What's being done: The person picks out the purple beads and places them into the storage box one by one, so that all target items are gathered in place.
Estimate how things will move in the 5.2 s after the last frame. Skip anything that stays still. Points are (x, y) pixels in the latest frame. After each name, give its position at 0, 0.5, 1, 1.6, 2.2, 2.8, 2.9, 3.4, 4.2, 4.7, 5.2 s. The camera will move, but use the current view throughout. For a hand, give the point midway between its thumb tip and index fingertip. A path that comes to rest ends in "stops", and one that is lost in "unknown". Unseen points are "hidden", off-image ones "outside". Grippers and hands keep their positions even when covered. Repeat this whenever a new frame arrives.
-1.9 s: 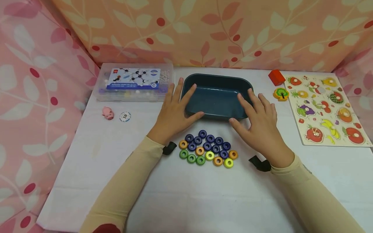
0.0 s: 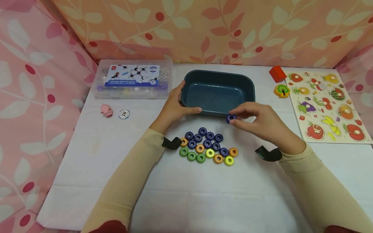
purple ring bead: (231, 118) (204, 80) (198, 88) stops
purple ring bead: (219, 138) (219, 138) (219, 138) (219, 138) (219, 131) (210, 86) (209, 87) (208, 89) stops
purple ring bead: (210, 135) (210, 135) (210, 135) (210, 135) (210, 135) (210, 135) (210, 135) (210, 135) (209, 135) (222, 85) (218, 87)
right hand: (228, 119) (201, 78) (198, 86) (221, 131) (218, 132) (208, 85) (208, 86) (215, 101) (208, 136) (221, 87) (216, 86)

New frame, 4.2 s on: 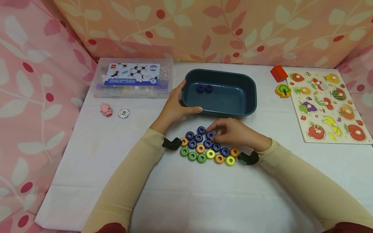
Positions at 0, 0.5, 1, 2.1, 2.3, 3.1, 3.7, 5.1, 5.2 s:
purple ring bead: (210, 135) (224, 85) (219, 86) stops
purple ring bead: (224, 151) (224, 151) (224, 151) (224, 149) (224, 145) (234, 96) (231, 87) stops
purple ring bead: (216, 147) (216, 147) (216, 147) (216, 147) (216, 147) (216, 147) (216, 147) (215, 136) (218, 125)
right hand: (209, 136) (222, 87) (217, 86) (223, 151) (222, 147) (231, 97) (228, 84) (213, 136) (216, 126)

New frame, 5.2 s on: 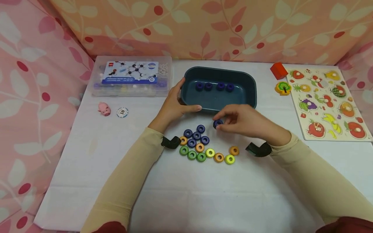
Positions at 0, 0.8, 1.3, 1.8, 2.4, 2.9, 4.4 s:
purple ring bead: (218, 124) (216, 88) stops
purple ring bead: (200, 129) (200, 129) (200, 129) (200, 128) (204, 88) (194, 83) (211, 107)
right hand: (216, 125) (214, 85) (210, 114) (199, 130) (202, 90) (193, 82) (204, 139)

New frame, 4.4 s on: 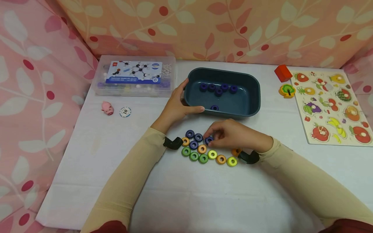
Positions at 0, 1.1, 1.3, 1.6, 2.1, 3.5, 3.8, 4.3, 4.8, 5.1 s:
purple ring bead: (209, 140) (201, 93) stops
purple ring bead: (198, 137) (198, 137) (198, 137) (198, 137) (214, 94) (209, 95) stops
purple ring bead: (190, 134) (190, 134) (190, 134) (190, 134) (190, 134) (188, 133) (196, 132) (226, 95) (224, 99) (224, 99)
right hand: (207, 140) (209, 106) (203, 131) (197, 140) (211, 99) (187, 135) (196, 132) (225, 95) (224, 100) (199, 142)

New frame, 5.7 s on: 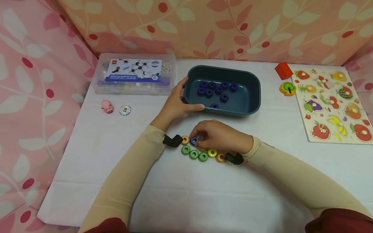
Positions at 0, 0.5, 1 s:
purple ring bead: (194, 140) (233, 89) (234, 93)
right hand: (194, 142) (230, 91) (232, 89)

